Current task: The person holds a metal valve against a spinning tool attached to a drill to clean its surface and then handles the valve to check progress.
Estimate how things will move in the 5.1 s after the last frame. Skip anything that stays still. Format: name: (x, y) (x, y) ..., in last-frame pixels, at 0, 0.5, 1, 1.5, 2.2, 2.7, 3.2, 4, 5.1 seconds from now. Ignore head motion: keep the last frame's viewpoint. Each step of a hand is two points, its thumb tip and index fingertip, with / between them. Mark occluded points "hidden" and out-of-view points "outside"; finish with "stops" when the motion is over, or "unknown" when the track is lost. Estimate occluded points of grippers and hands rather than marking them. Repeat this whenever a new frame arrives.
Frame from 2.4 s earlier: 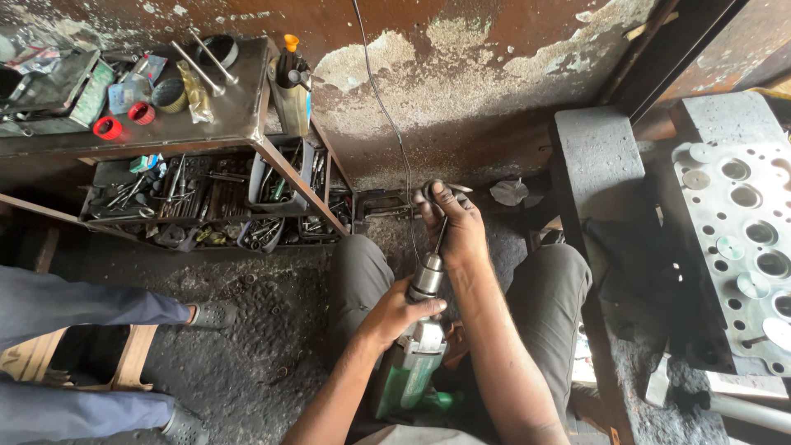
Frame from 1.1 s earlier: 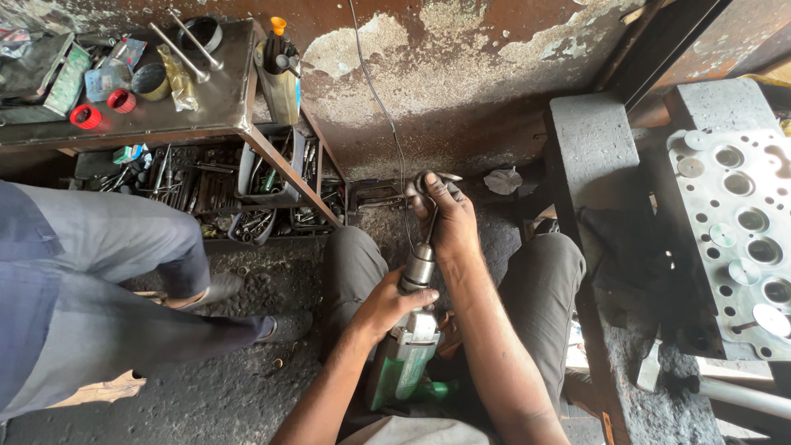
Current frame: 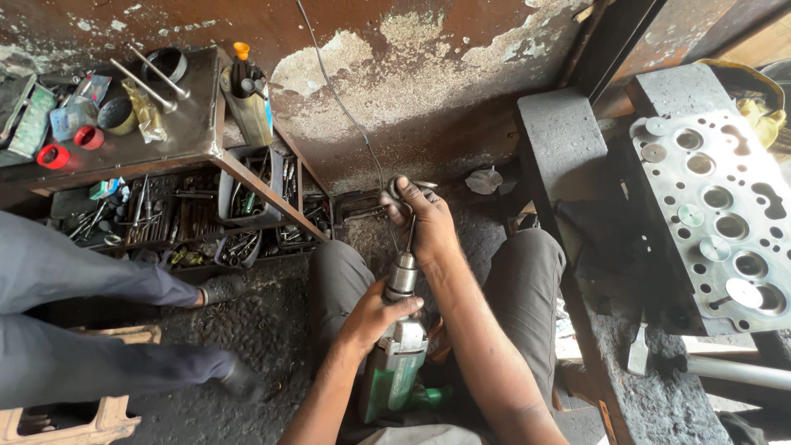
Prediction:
metal engine valve: (410, 214) (408, 214) (409, 215) (408, 215) (408, 214) (410, 215) (408, 215) (409, 209) (418, 200)
right hand: (405, 179)/(397, 184) (405, 185)/(399, 184) (405, 186)/(399, 187) (404, 187)/(399, 189) (403, 184)/(397, 186) (404, 184)/(398, 187) (402, 183)/(395, 185) (400, 184)/(391, 181) (408, 197)/(410, 185)

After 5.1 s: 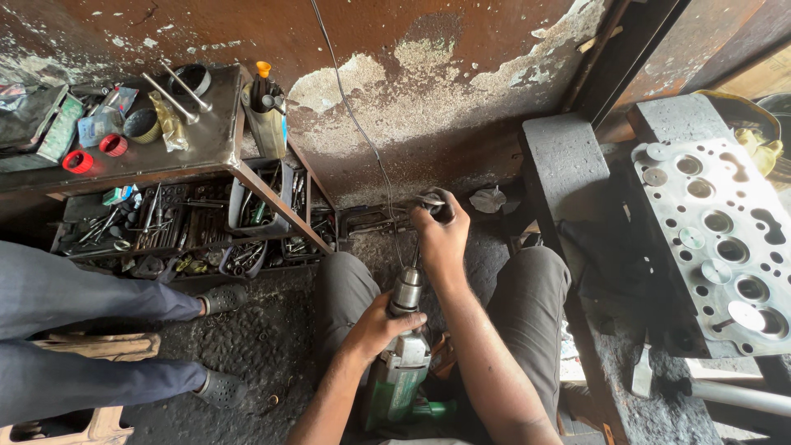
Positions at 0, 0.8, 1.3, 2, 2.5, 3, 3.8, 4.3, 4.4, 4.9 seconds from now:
metal engine valve: (425, 213) (424, 215) (423, 213) (424, 216) (422, 213) (385, 248) (399, 275) (410, 274) (398, 277) (402, 287)
small piece of sandpaper: (439, 213) (438, 215) (436, 217) (439, 216) (435, 220) (575, 258) (606, 306) (415, 289) (410, 285) (434, 287)
left hand: (424, 320)/(417, 311) (421, 325)/(417, 315) (419, 323)/(413, 315) (421, 325)/(416, 315) (417, 326)/(413, 320) (400, 354)/(409, 344) (411, 358)/(413, 348) (402, 372)/(406, 358) (398, 375)/(408, 359) (404, 382)/(408, 370)
right hand: (416, 210)/(418, 198) (417, 210)/(425, 189) (415, 211)/(426, 195) (412, 210)/(418, 191) (409, 215)/(418, 193) (575, 256)/(584, 244) (606, 309)/(609, 285) (421, 316)/(414, 275) (405, 307)/(404, 264) (436, 288)/(424, 262)

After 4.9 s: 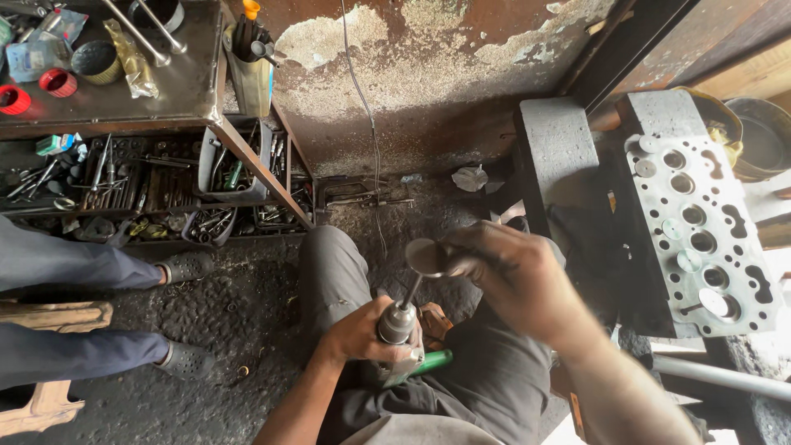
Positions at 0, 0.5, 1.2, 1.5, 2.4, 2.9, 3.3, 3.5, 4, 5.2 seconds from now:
green electric drill: (399, 347) (409, 353) (410, 353) (409, 350) (407, 376) stops
metal engine valve: (423, 263) (459, 295) (460, 316) (454, 312) (437, 339) (432, 336) (451, 360) (442, 362) (454, 359) (448, 352)
left hand: (409, 358)/(411, 346) (420, 372)/(422, 361) (415, 374)/(420, 357) (411, 372)/(420, 354) (411, 395)/(419, 381) (406, 399)/(411, 386) (411, 405)/(424, 385) (414, 401)/(425, 380) (410, 403)/(425, 383) (414, 399)/(428, 375)
right hand: (459, 264)/(448, 237) (451, 291)/(428, 281) (432, 314)/(430, 312) (419, 300)/(427, 294) (430, 325)/(412, 329) (423, 276)/(407, 271) (424, 360)/(424, 352) (416, 354)/(411, 344) (431, 355)/(421, 345) (421, 349)/(401, 350)

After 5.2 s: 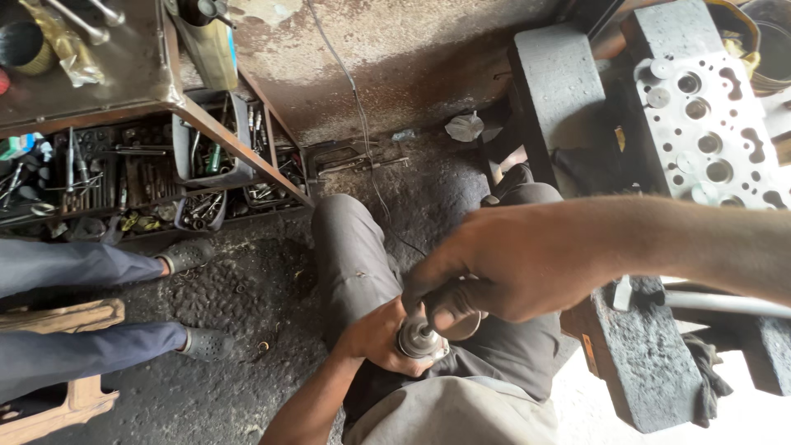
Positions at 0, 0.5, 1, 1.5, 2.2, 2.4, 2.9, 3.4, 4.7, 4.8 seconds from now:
green electric drill: (423, 342) (423, 346) (423, 347) (425, 343) (408, 337) (405, 328) stops
metal engine valve: (457, 326) (466, 332) (473, 338) (453, 273) (429, 201) (401, 202) (392, 191) stops
left hand: (427, 366)/(438, 341) (427, 374)/(432, 346) (424, 375)/(434, 345) (428, 370)/(436, 337) (420, 325)/(422, 315) (416, 314)/(416, 301) (411, 308)/(411, 295) stops
right hand: (428, 328)/(407, 328) (425, 355)/(429, 345) (453, 339)/(443, 331) (438, 331)/(453, 320) (433, 213)/(403, 210) (391, 204)/(378, 216) (387, 197)/(371, 203) (394, 219)/(378, 228) (383, 206)/(379, 216) (384, 198)/(380, 210)

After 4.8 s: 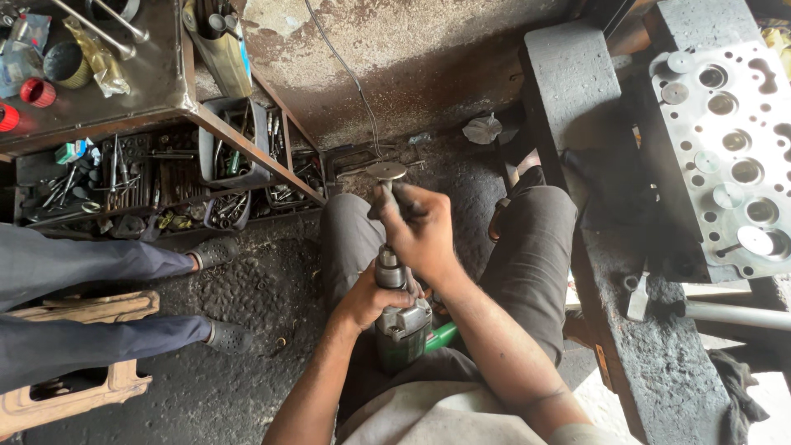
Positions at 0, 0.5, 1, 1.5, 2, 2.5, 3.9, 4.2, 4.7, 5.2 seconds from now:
metal engine valve: (387, 183) (382, 180) (385, 179) (384, 178) (395, 194) (398, 197) (392, 193) (396, 196) (394, 205) (396, 209)
small piece of sandpaper: (384, 195) hidden hidden hidden (425, 184) (396, 180) hidden hidden hidden hidden
left hand: (409, 302)/(410, 291) (409, 302)/(410, 289) (412, 302)/(416, 280) (412, 302)/(413, 288) (416, 307)/(415, 292) (418, 304)/(419, 294) (417, 302)/(415, 293) (419, 307)/(419, 296) (419, 313)/(421, 303) (420, 313)/(422, 304)
right hand: (377, 196)/(376, 208) (373, 186)/(367, 195) (381, 186)/(371, 180) (378, 188)/(372, 191) (419, 187)/(414, 162) (404, 195)/(393, 157) (401, 192)/(400, 155) (400, 192)/(407, 163) (391, 206)/(406, 177) (397, 200)/(410, 179)

